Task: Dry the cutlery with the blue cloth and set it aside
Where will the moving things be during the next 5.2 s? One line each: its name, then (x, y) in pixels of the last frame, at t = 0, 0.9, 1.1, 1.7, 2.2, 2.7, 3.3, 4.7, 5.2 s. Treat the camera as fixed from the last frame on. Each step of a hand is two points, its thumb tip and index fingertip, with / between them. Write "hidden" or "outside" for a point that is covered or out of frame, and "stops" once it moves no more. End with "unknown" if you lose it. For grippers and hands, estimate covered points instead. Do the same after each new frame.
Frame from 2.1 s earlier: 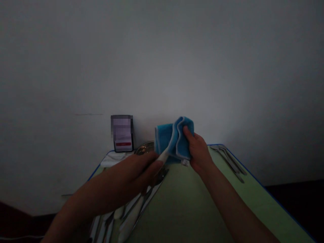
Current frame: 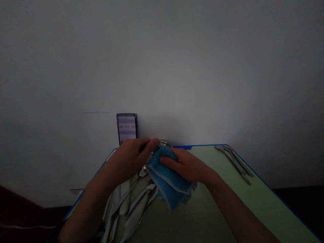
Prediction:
blue cloth: (170, 178) (190, 184) (183, 184) (186, 183) (185, 181) (185, 186) (179, 172) (173, 139) (174, 142)
white-handled fork: hidden (167, 160) (165, 160) (161, 158) (158, 155) (162, 157) (158, 137) (170, 160) (169, 160)
left hand: (160, 143)/(156, 155) (169, 147)/(164, 162) (169, 149)/(163, 165) (163, 144)/(154, 165) (154, 142)/(148, 158) (161, 142)/(154, 162) (152, 133)/(148, 141) (180, 160)/(175, 162) (182, 170)/(170, 164)
right hand: (160, 160)/(162, 167) (176, 170)/(176, 175) (167, 167)/(168, 174) (170, 171)/(169, 168) (170, 167)/(169, 168) (168, 168)/(172, 173) (171, 154)/(170, 159) (178, 135)/(173, 135) (178, 139)/(171, 139)

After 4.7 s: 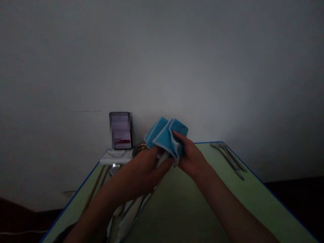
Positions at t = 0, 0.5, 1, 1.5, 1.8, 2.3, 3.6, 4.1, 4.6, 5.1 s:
blue cloth: (167, 136) (169, 140) (170, 136) (172, 130) (172, 131) (176, 139) (176, 147) (176, 150) (177, 139) (178, 133)
white-handled fork: (164, 158) (164, 158) (163, 154) (159, 152) (161, 153) (157, 156) (157, 163) (157, 164) (156, 154) (160, 147)
left hand: (173, 158)/(169, 160) (176, 168)/(164, 162) (168, 160)/(165, 161) (163, 160)/(162, 161) (164, 163)/(163, 158) (158, 170)/(163, 162) (159, 174)/(160, 176) (158, 174)/(161, 172) (155, 166)/(161, 161) (164, 157)/(162, 157)
right hand: (172, 132)/(167, 132) (173, 136)/(165, 137) (174, 133)/(170, 135) (166, 139)/(167, 142) (167, 138)/(165, 143) (174, 135)/(171, 141) (175, 157)/(168, 149) (171, 154)/(165, 150) (172, 150)/(168, 142) (169, 140)/(167, 134)

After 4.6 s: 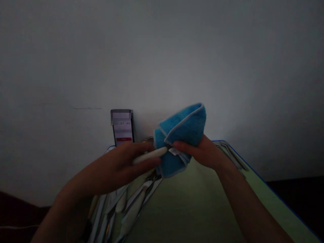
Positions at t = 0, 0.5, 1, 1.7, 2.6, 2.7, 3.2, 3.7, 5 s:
blue cloth: (180, 137) (181, 131) (183, 132) (185, 137) (182, 138) (181, 140) (169, 155) (171, 161) (173, 154)
white-handled fork: (159, 152) (163, 145) (163, 147) (157, 156) (144, 136) (144, 133) (155, 155) (150, 153) (152, 149)
left hand: (159, 164)/(164, 158) (167, 155)/(165, 155) (168, 157)/(168, 158) (156, 167)/(162, 161) (152, 143)/(147, 149) (150, 141)/(146, 146) (161, 160)/(161, 163) (157, 156)/(154, 152) (161, 151)/(159, 147)
right hand: (175, 147)/(171, 140) (172, 138)/(170, 131) (174, 141)/(172, 133) (181, 147)/(178, 139) (189, 125)/(177, 125) (191, 125)/(174, 125) (169, 136)/(158, 144) (169, 154)/(166, 152) (170, 138)/(170, 144)

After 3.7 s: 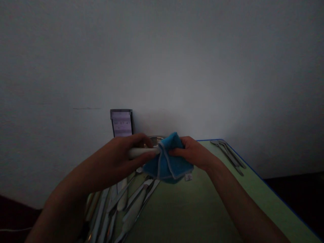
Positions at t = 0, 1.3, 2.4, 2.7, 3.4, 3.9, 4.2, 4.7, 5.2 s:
blue cloth: (170, 159) (173, 153) (178, 157) (179, 160) (178, 159) (176, 159) (181, 154) (173, 136) (179, 141)
white-handled fork: (150, 152) (152, 148) (159, 152) (158, 152) (158, 153) (158, 153) (155, 149) (149, 137) (149, 138)
left hand: (157, 155)/(154, 151) (161, 150)/(159, 146) (164, 160)/(162, 151) (162, 160)/(164, 152) (160, 161)/(163, 151) (161, 160)/(165, 148) (159, 157)/(158, 153) (151, 143)/(145, 145) (153, 143)/(145, 147)
right hand: (169, 153)/(166, 151) (169, 138)/(169, 143) (170, 142)/(174, 149) (173, 151)/(170, 149) (172, 152)/(169, 149) (169, 154)/(167, 150) (175, 146)/(174, 144) (187, 127)/(179, 125) (191, 125)/(173, 124)

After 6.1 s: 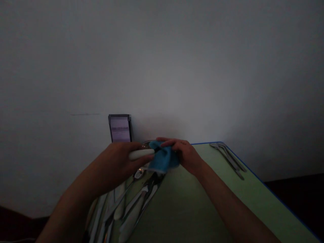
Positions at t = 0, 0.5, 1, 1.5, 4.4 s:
blue cloth: (164, 157) (166, 161) (171, 161) (172, 168) (174, 179)
white-handled fork: (148, 153) (147, 154) (145, 157) (147, 158) (151, 165)
left hand: (153, 157)/(148, 157) (152, 157)/(148, 156) (150, 162)/(150, 159) (150, 164)/(151, 159) (153, 172)/(149, 177)
right hand: (172, 148)/(163, 147) (170, 137)/(165, 145) (173, 144)/(166, 144) (167, 159)/(164, 148) (170, 175)/(160, 166)

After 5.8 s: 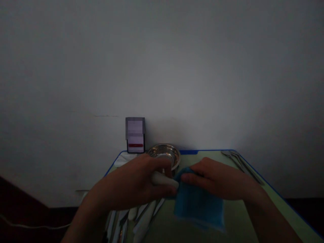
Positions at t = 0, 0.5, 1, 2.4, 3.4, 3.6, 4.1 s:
blue cloth: (198, 201) (199, 195) (187, 161) (194, 163) (190, 166) (188, 171) (182, 186)
white-handled fork: (170, 182) (173, 173) (171, 154) (159, 168) (161, 182) (167, 174) (172, 157)
left hand: (176, 192)/(172, 181) (177, 179)/(174, 173) (176, 159)/(168, 156) (162, 174)/(167, 173) (164, 163)/(164, 164) (167, 163)/(168, 161) (177, 159)/(176, 157)
right hand: (181, 179)/(191, 190) (185, 183)/(182, 179) (190, 142)/(186, 147) (197, 144)/(190, 149) (194, 148)/(184, 151) (189, 153)/(183, 162) (177, 164)/(178, 175)

